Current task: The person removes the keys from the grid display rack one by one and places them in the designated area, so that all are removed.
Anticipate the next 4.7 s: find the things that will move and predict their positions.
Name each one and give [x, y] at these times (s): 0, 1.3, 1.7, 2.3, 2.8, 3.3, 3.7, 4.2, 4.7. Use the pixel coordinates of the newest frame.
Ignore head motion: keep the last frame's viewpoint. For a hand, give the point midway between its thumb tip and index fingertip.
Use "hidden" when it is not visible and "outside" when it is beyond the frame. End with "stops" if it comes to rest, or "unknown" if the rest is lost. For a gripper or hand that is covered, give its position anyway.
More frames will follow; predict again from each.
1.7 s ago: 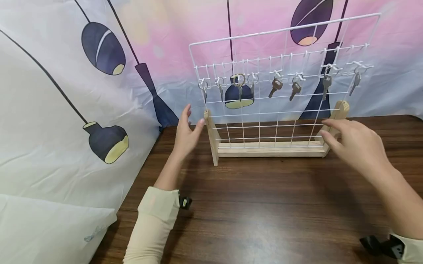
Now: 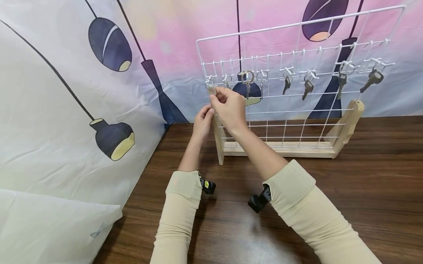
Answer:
small silver key on a ring: [212, 92] [233, 115] [234, 137] [232, 160] [233, 176] stops
right hand: [206, 93] [226, 115] [229, 137] [226, 163] [228, 178] [230, 180] [229, 181] [230, 155] [225, 97]

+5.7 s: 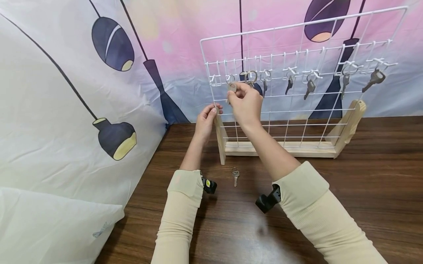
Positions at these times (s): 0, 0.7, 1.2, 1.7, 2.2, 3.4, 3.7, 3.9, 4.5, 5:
small silver key on a ring: [233, 87] [236, 88] [246, 106] [250, 139] [247, 161] [244, 175] stops
right hand: [224, 88] [228, 88] [238, 108] [243, 140] [241, 163] [239, 176] stops

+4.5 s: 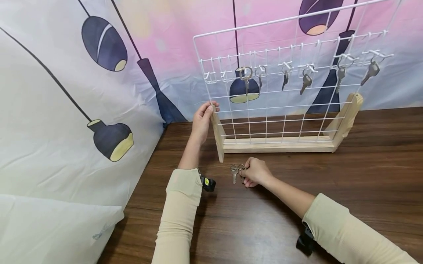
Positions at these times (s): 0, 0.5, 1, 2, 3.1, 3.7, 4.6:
silver key on a large ring: [247, 83] [247, 83] [247, 83] [246, 83] [241, 86] [247, 88] [261, 87]
right hand: [237, 172] [237, 173] [241, 154] [238, 86] [236, 94] [242, 95] [254, 94]

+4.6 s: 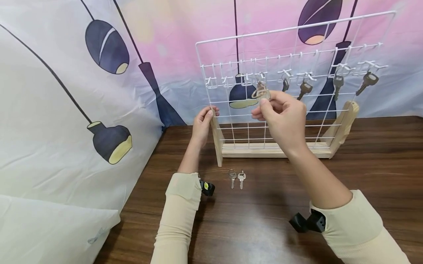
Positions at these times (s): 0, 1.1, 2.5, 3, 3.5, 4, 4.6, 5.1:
silver key on a large ring: [262, 94] [256, 150] [252, 176] stops
right hand: [254, 99] [251, 152] [249, 179] [247, 177] [246, 176] [249, 176] [262, 126] [256, 94]

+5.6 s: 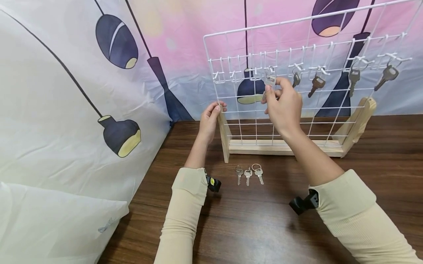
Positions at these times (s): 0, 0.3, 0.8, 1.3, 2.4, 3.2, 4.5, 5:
square-headed silver key on a ring: [270, 83] [270, 85] [272, 89] [274, 88] [294, 113] [283, 153] [270, 172] [270, 172]
right hand: [263, 84] [264, 87] [265, 89] [267, 90] [285, 114] [277, 153] [265, 172] [265, 173]

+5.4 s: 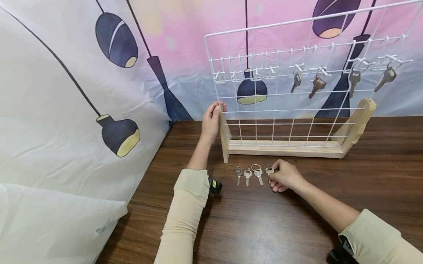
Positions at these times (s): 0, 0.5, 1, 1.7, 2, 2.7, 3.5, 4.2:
square-headed silver key on a ring: [297, 81] [297, 81] [297, 81] [296, 81] [298, 81] [304, 83] [298, 115] [287, 153]
right hand: [266, 175] [266, 173] [282, 123] [290, 78] [291, 81] [297, 84] [289, 115] [279, 154]

